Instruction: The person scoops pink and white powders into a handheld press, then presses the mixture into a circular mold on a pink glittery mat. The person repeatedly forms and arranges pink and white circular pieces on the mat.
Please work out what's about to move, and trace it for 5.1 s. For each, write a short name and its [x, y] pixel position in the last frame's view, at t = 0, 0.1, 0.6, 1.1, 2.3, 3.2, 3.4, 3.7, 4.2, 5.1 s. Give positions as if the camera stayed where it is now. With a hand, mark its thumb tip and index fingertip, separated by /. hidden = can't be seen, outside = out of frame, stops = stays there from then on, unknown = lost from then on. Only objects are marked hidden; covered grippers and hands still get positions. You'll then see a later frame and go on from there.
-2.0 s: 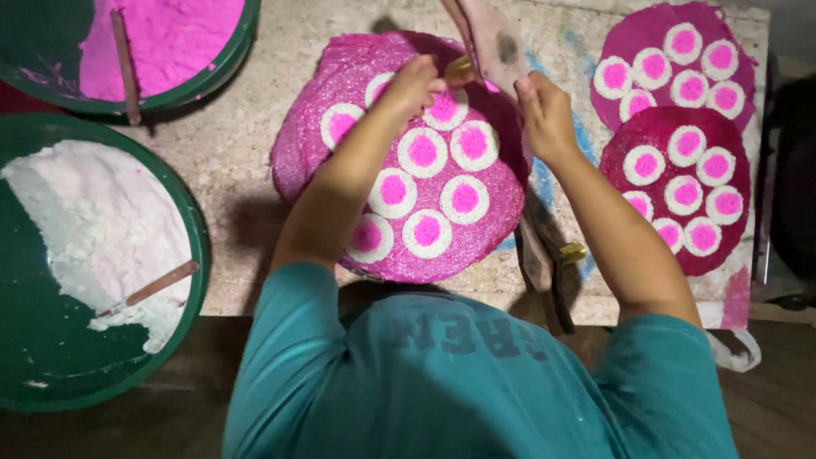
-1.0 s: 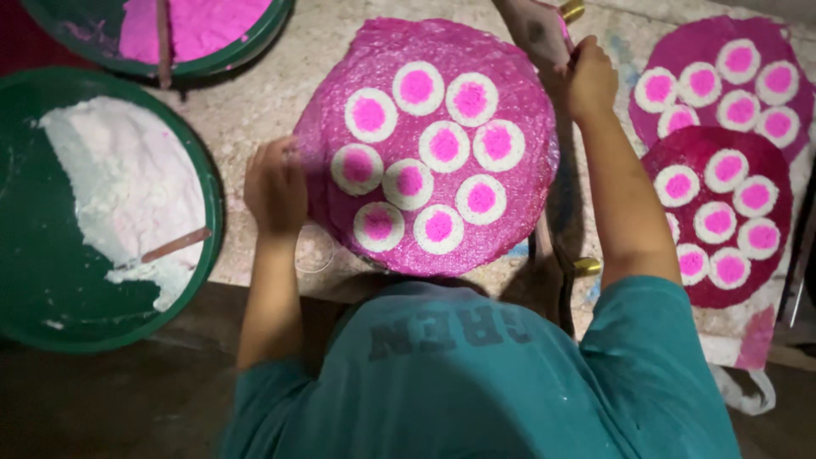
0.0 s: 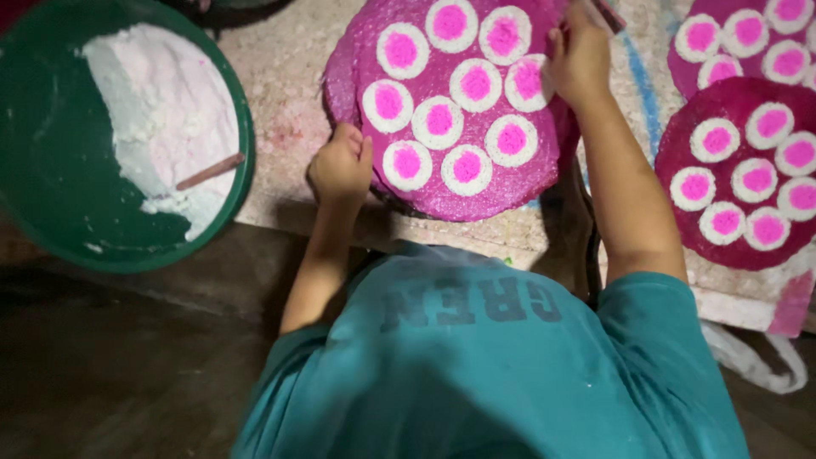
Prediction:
wooden press with brass nozzle: [609, 15] [609, 15] [609, 15] [609, 15] outside [479, 208] [472, 323] [396, 383] [225, 190] [239, 48]
pink mat with pink-and-white rounds: [459, 105] [466, 104] [754, 187] [799, 271] [680, 319] stops
white ring mold: [340, 205] [340, 205] [340, 205] [340, 205] [371, 178] [469, 143] [473, 198] stops
wooden-handled spatula with pink dough: outside outside outside outside outside outside outside outside outside [365, 11]
left hand: [370, 137]/[359, 142] [373, 132]/[364, 135] [579, 106]/[576, 99] [697, 180]/[693, 174] [354, 186]/[341, 176] [526, 218]/[535, 214] [478, 306]/[486, 284] [399, 337]/[422, 286] [219, 228]/[270, 210] [252, 21]/outside
right hand: [554, 32]/[561, 27] [555, 31]/[560, 26] [786, 186]/[792, 188] [808, 315]/[809, 314] [628, 11]/outside [554, 243]/[578, 203] [534, 292]/[535, 227] [484, 330]/[492, 301] outside [401, 20]/[367, 5]

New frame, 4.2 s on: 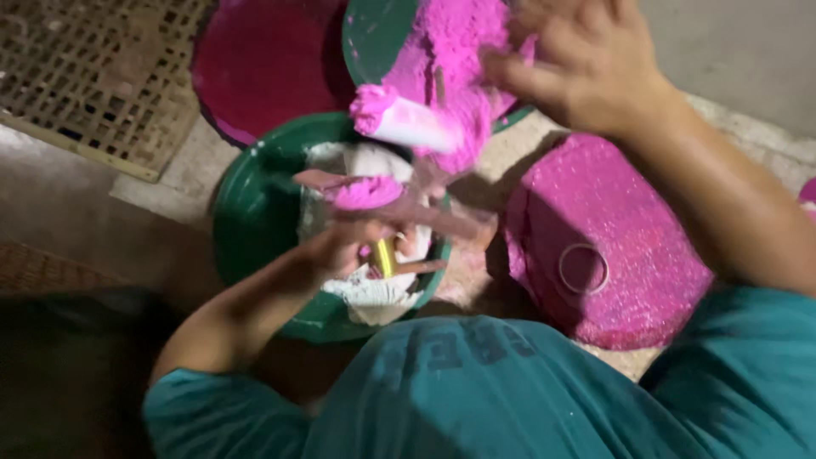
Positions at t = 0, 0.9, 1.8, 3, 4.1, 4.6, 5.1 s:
wooden press with brass nozzle: [389, 201] [411, 127] [382, 119] [375, 100] [343, 98] [344, 96] [335, 79]
wooden-handled spatula with pink dough: [440, 89] [534, 107] [488, 131] [515, 53] [463, 57] [484, 80] [488, 100]
left hand: [374, 229]/[407, 230] [425, 107]/[419, 78] [392, 92]/[380, 61] [388, 118]/[401, 117] [366, 86]/[372, 96] [360, 88]/[366, 101] [361, 70]/[344, 62]
right hand: [530, 81]/[529, 69] [543, 117]/[518, 106] [499, 145]/[485, 127] [541, 76]/[526, 51] [446, 63]/[438, 61] [434, 92]/[438, 93] [490, 110]/[478, 97]

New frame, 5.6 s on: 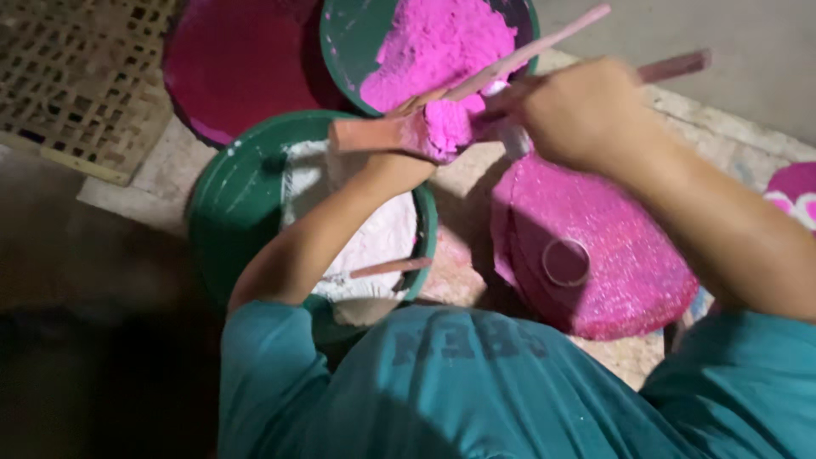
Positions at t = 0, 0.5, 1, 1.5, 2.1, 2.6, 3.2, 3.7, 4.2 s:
wooden press with brass nozzle: [421, 131] [487, 167] [531, 192] [532, 191] [522, 168] [509, 148] [349, 96] [563, 215] [563, 226]
wooden-handled spatula with pink dough: [535, 105] [644, 173] [698, 207] [693, 200] [593, 149] [595, 180] [490, 63] [488, 116] [488, 116]
left hand: [450, 137]/[450, 98] [507, 170]/[512, 150] [550, 191]/[551, 170] [562, 184]/[564, 163] [554, 151]/[549, 125] [528, 137]/[524, 105] [397, 107]/[402, 104] [551, 244]/[559, 234] [592, 273]/[602, 252]
right hand: [529, 126]/[514, 113] [627, 183]/[611, 165] [689, 228]/[680, 201] [690, 211]/[679, 182] [599, 202]/[598, 158] [592, 201]/[590, 168] [503, 60]/[497, 30] [735, 171]/[803, 94] [620, 269]/[623, 227]

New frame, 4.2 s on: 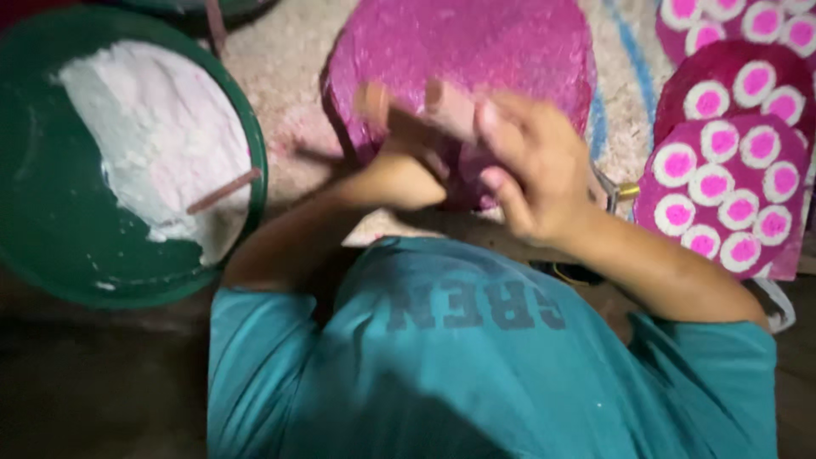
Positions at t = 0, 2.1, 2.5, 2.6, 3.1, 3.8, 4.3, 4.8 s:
wooden press with brass nozzle: [433, 128] [434, 103] [476, 93] [481, 92] [531, 88] [618, 157] stops
white ring mold: [439, 129] [439, 129] [439, 129] [439, 129] [422, 143] [440, 139] [436, 140] [426, 144]
right hand: [498, 175]/[493, 122] [476, 132]/[485, 142] [519, 122]/[524, 141] [521, 124]/[524, 144] [558, 136]/[534, 134] [618, 219]/[579, 182] [616, 216]/[576, 177] [613, 219]/[576, 173]

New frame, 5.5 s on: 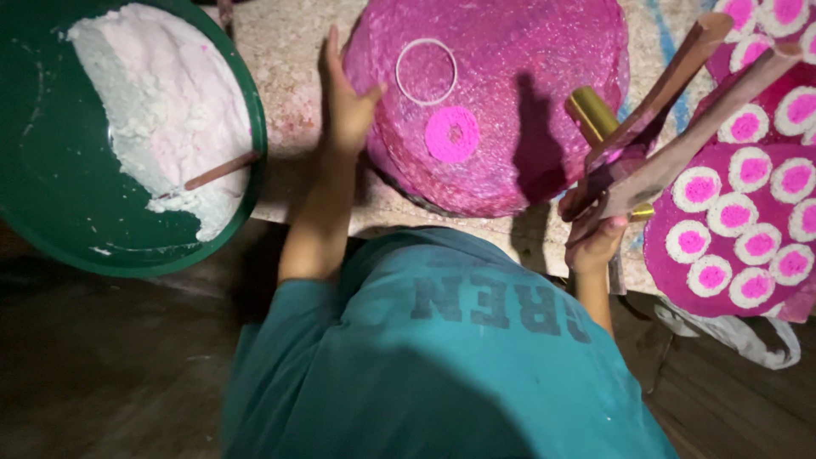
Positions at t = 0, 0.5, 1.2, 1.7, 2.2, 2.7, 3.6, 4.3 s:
wooden press with brass nozzle: [631, 163] [609, 146] [450, 47] [450, 47] [424, 53] [651, 32] [456, 332] [152, 267]
white ring mold: [426, 71] [429, 85] [421, 89] [421, 89] [421, 89] [425, 90] [444, 56] [444, 56]
stack of glittery pink mats: [487, 89] [499, 111] stops
left hand: [388, 81]/[334, 22] [425, 122]/[432, 115] unknown
right hand: [627, 225]/[596, 177] [611, 206]/[573, 166] [494, 61]/[513, 101] [485, 66]/[512, 78] [462, 73]/[472, 83] [691, 72]/[635, 94] [518, 333]/[545, 259] [313, 144]/[297, 151]

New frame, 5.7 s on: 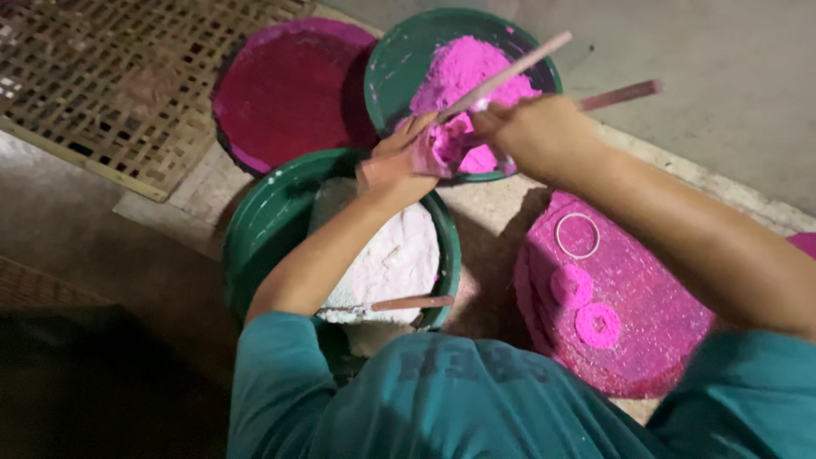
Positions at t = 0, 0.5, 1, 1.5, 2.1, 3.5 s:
wooden press with brass nozzle: [425, 149] [403, 158] [388, 154] [393, 120] [481, 188] [700, 298]
wooden-handled spatula with pink dough: [510, 124] [508, 128] [459, 137] [445, 167] [463, 129] [463, 129]
stack of glittery pink mats: [618, 300] [618, 300] [618, 300] [618, 300] [618, 300] [570, 229]
left hand: [447, 155]/[442, 124] [426, 157]/[420, 130] [412, 142]/[397, 112] [399, 131]/[383, 81] [466, 217]/[482, 212] [488, 212]/[488, 197]
right hand: [500, 139]/[477, 132] [493, 156]/[474, 139] [478, 173]/[464, 138] [455, 182]/[448, 157] [585, 126]/[579, 67] [649, 347]/[660, 308]

